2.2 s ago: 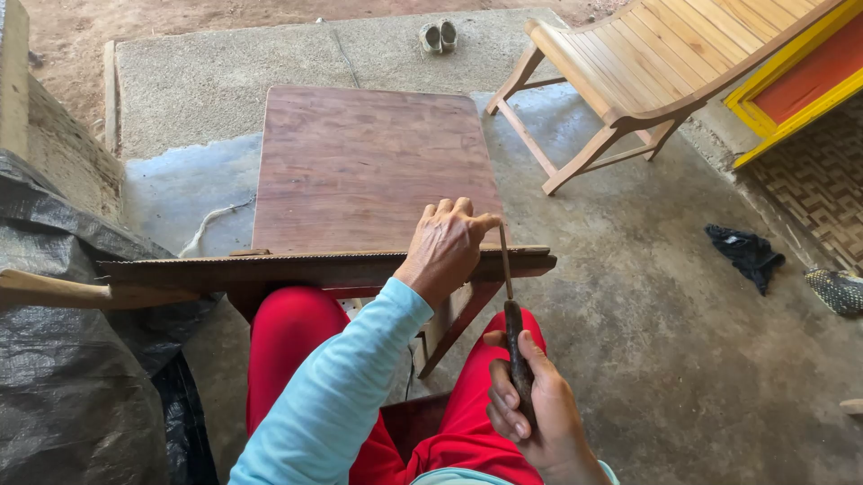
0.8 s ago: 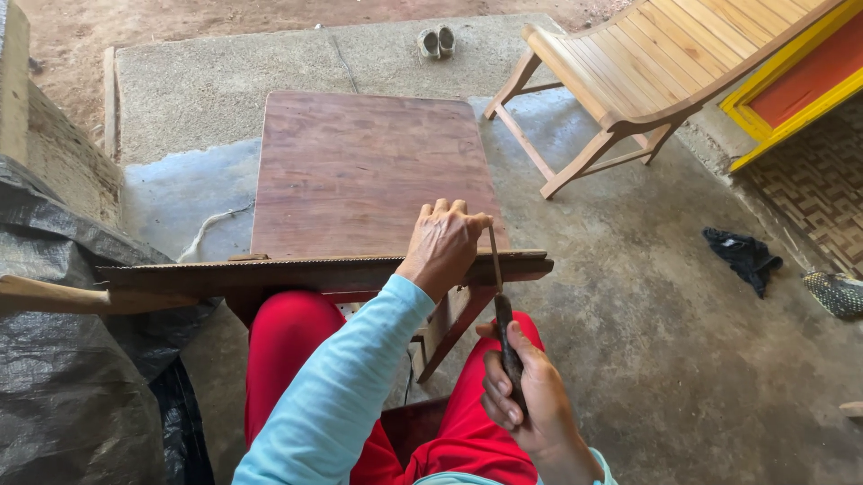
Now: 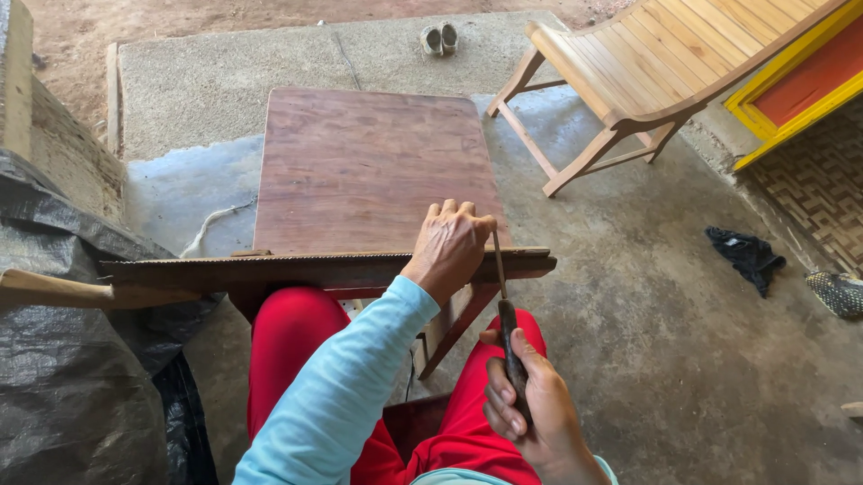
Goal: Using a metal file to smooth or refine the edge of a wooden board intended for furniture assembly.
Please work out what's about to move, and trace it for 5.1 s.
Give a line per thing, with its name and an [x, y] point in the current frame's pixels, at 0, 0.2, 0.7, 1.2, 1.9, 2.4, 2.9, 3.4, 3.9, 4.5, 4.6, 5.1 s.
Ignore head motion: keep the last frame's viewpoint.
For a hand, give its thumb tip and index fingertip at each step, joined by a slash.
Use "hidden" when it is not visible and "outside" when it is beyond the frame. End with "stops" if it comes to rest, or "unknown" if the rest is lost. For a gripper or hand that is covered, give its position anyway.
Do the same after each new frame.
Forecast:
metal file with dark handle: [508, 319] [507, 318] [509, 321] [507, 317] [515, 297] [512, 306] [511, 318] [509, 325] [508, 325] [512, 321] [512, 323] [510, 310]
left hand: [478, 235]/[485, 233] [478, 236]/[487, 231] [482, 236]/[489, 233] [477, 234]/[492, 228] [477, 219]/[501, 204] [479, 226]/[492, 216] [482, 230]/[491, 227] [481, 236]/[491, 233] [483, 238]/[491, 234] [483, 236]/[492, 233] [484, 237]/[491, 234] [477, 232]/[496, 218]
right hand: [524, 333]/[481, 340] [521, 329]/[479, 337] [523, 336]/[482, 341] [521, 332]/[480, 338] [531, 310]/[490, 317] [527, 319]/[485, 325] [526, 332]/[484, 337] [525, 339]/[482, 346] [523, 339]/[481, 346] [527, 336]/[485, 342] [527, 338]/[485, 345] [526, 319]/[484, 323]

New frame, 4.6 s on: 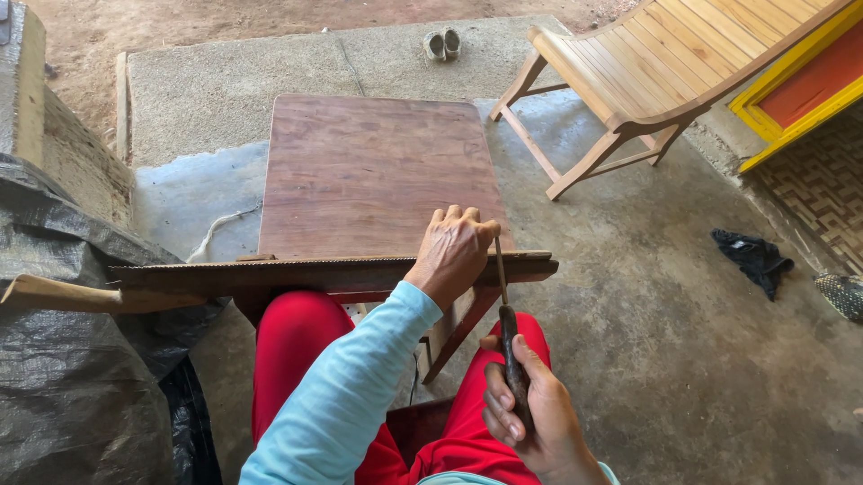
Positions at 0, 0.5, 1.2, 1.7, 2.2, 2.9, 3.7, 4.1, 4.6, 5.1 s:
left hand: [481, 240]/[489, 237] [475, 235]/[494, 221] [482, 240]/[493, 230] [483, 244]/[492, 239] [481, 245]/[491, 242] [481, 246]/[496, 239] [482, 246]/[496, 240] [483, 246]/[505, 236] [481, 242]/[503, 230] [480, 243]/[506, 227]
right hand: [525, 340]/[483, 347] [523, 321]/[482, 325] [524, 333]/[482, 339] [531, 348]/[486, 352] [528, 345]/[485, 352] [530, 344]/[486, 353] [535, 350]/[489, 360] [536, 352]/[492, 361] [537, 349]/[493, 359] [543, 349]/[495, 359]

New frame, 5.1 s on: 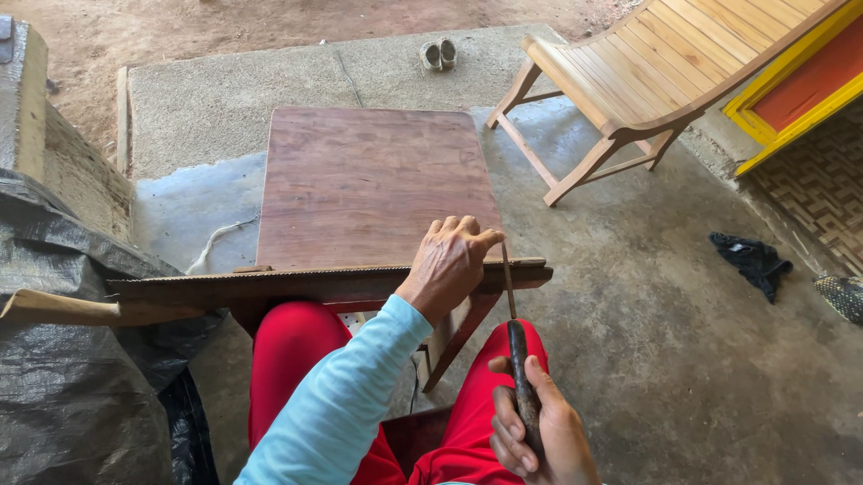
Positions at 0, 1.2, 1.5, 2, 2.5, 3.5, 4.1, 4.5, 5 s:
metal file with dark handle: [518, 341] [508, 344] [509, 345] [510, 346] [512, 343] [509, 339] [506, 329] [513, 335] [510, 306]
left hand: [474, 252]/[500, 235] [477, 252]/[487, 247] [475, 254]/[486, 249] [475, 255]/[484, 250] [472, 256]/[493, 245] [473, 255]/[490, 244] [475, 246]/[489, 236] [474, 250]/[489, 243] [464, 230]/[493, 211]
right hand: [538, 358]/[491, 369] [527, 362]/[481, 371] [530, 364]/[483, 372] [531, 366]/[484, 375] [532, 363]/[484, 371] [529, 358]/[482, 364] [522, 347]/[479, 350] [534, 351]/[486, 358] [529, 322]/[485, 328]

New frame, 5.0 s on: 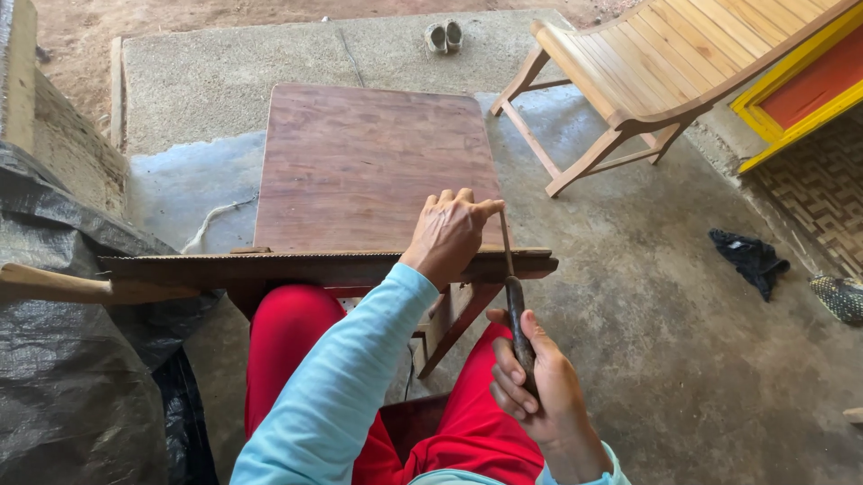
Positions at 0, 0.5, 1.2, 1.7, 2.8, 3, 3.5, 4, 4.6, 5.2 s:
metal file with dark handle: [515, 298] [516, 310] [509, 295] [517, 312] [506, 291] [508, 305] [511, 295] [513, 324] stops
left hand: [470, 220]/[500, 202] [475, 233]/[499, 217] [469, 217]/[495, 202] [481, 230]/[503, 216] [468, 214]/[493, 202] [474, 225]/[493, 213] [480, 211]/[494, 205] [484, 230]/[492, 233] stops
right hand: [534, 314]/[489, 319] [536, 327]/[490, 330] [526, 311]/[483, 312] [536, 330]/[492, 330] [521, 304]/[481, 307] [526, 321]/[484, 322] [528, 309]/[487, 312] [532, 344]/[488, 346] stops

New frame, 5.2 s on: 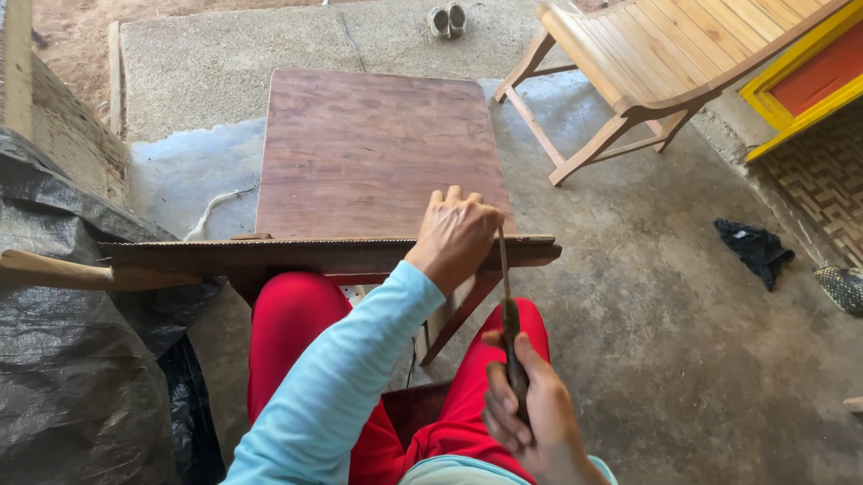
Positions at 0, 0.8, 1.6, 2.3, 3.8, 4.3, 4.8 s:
metal file with dark handle: [512, 319] [512, 281] [518, 303] [511, 286] [517, 293] stops
left hand: [487, 226]/[490, 229] [475, 199]/[499, 194] [486, 219]/[495, 218] [484, 207]/[488, 210] [481, 217]/[488, 216] [485, 213]/[486, 216] [488, 219]/[491, 218]
right hand: [528, 338]/[484, 339] [527, 295]/[486, 297] [537, 321]/[493, 324] [526, 298]/[487, 303] [538, 308]/[495, 311] [531, 310]/[487, 315] [537, 316]/[493, 318]

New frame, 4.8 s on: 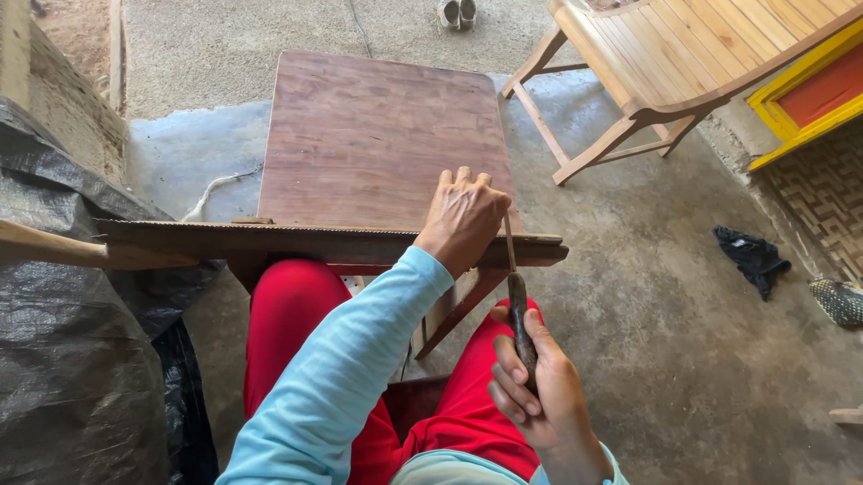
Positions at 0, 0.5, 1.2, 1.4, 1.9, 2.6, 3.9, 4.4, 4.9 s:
metal file with dark handle: [518, 295] [522, 319] [523, 329] [520, 324] [522, 322] [515, 326] [518, 305] [515, 306] [515, 318]
left hand: [493, 214]/[497, 214] [499, 229]/[497, 227] [498, 237]/[495, 235] [498, 228]/[496, 230] [499, 230]/[497, 232] [494, 236]/[495, 233] [494, 220]/[493, 223] [486, 226]/[491, 223] [495, 231]/[491, 232]
right hand: [539, 314]/[495, 314] [547, 342]/[498, 343] [548, 354]/[499, 358] [545, 349]/[498, 352] [543, 349]/[497, 352] [538, 352]/[490, 357] [537, 325]/[492, 328] [536, 327]/[490, 329] [534, 341]/[489, 347]

